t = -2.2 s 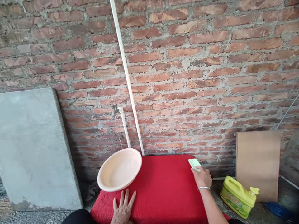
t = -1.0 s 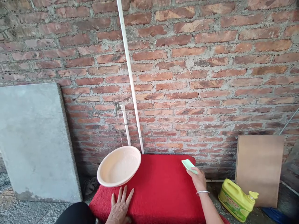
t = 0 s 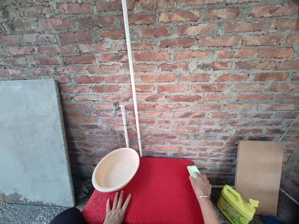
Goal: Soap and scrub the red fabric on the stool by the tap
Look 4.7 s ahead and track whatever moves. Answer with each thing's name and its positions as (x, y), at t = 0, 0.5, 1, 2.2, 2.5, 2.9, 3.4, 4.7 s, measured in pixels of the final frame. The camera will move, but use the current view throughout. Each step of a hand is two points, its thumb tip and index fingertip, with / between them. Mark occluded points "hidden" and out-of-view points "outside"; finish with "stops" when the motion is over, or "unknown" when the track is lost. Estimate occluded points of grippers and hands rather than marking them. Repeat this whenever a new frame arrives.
light green scrub brush: (194, 172) (168, 171) (195, 169) (197, 171) (191, 172) (183, 166) (177, 173) (187, 186)
left hand: outside/(129, 196) outside/(128, 196) outside/(128, 196) outside/(128, 197) outside/(128, 199) (133, 221)/(135, 200) outside/(150, 199) outside/(151, 205)
right hand: (190, 175)/(192, 172) (169, 177)/(169, 172) (192, 172)/(196, 171) (194, 174)/(197, 173) (191, 176)/(192, 174) (183, 170)/(184, 168) (176, 178)/(177, 176) (182, 189)/(187, 188)

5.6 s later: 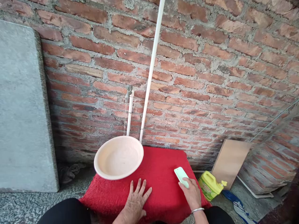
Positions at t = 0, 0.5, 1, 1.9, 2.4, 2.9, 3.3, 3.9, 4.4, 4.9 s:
light green scrub brush: (182, 177) (196, 187) (193, 183) (189, 176) (189, 174) (188, 172) (193, 172) (186, 171) (181, 173) hidden
right hand: (183, 182)/(184, 180) (195, 191)/(196, 189) unknown

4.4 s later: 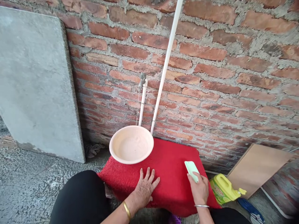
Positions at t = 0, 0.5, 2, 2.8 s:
light green scrub brush: (192, 171) hidden (219, 191) (176, 162)

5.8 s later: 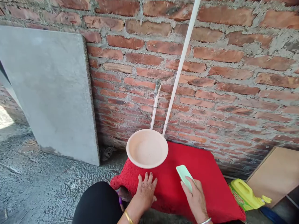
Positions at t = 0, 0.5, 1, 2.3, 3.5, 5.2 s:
light green scrub brush: (185, 178) (184, 181) (176, 180) (171, 190) (189, 206) hidden
left hand: (156, 197)/(157, 178) (148, 185)/(151, 176) (145, 181)/(148, 173) (161, 206)/(159, 174) (158, 200)/(162, 174) unknown
right hand: (182, 183)/(184, 177) (183, 188)/(184, 181) (175, 186)/(176, 180) (173, 198)/(174, 189) (189, 216)/(190, 207) unknown

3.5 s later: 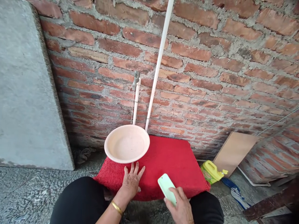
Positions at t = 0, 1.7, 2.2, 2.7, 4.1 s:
light green scrub brush: (168, 189) hidden hidden (213, 180) (185, 176)

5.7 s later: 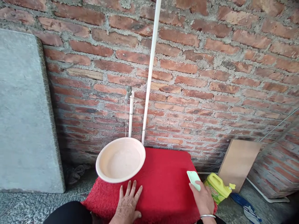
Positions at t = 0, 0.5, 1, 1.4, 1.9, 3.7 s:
light green scrub brush: (194, 180) (180, 185) (181, 189) (163, 192) (190, 189) (191, 189)
right hand: (192, 182)/(194, 181) (180, 191)/(180, 188) (181, 196)/(181, 193) (165, 199)/(165, 193) (188, 195)/(190, 192) (190, 193)/(192, 192)

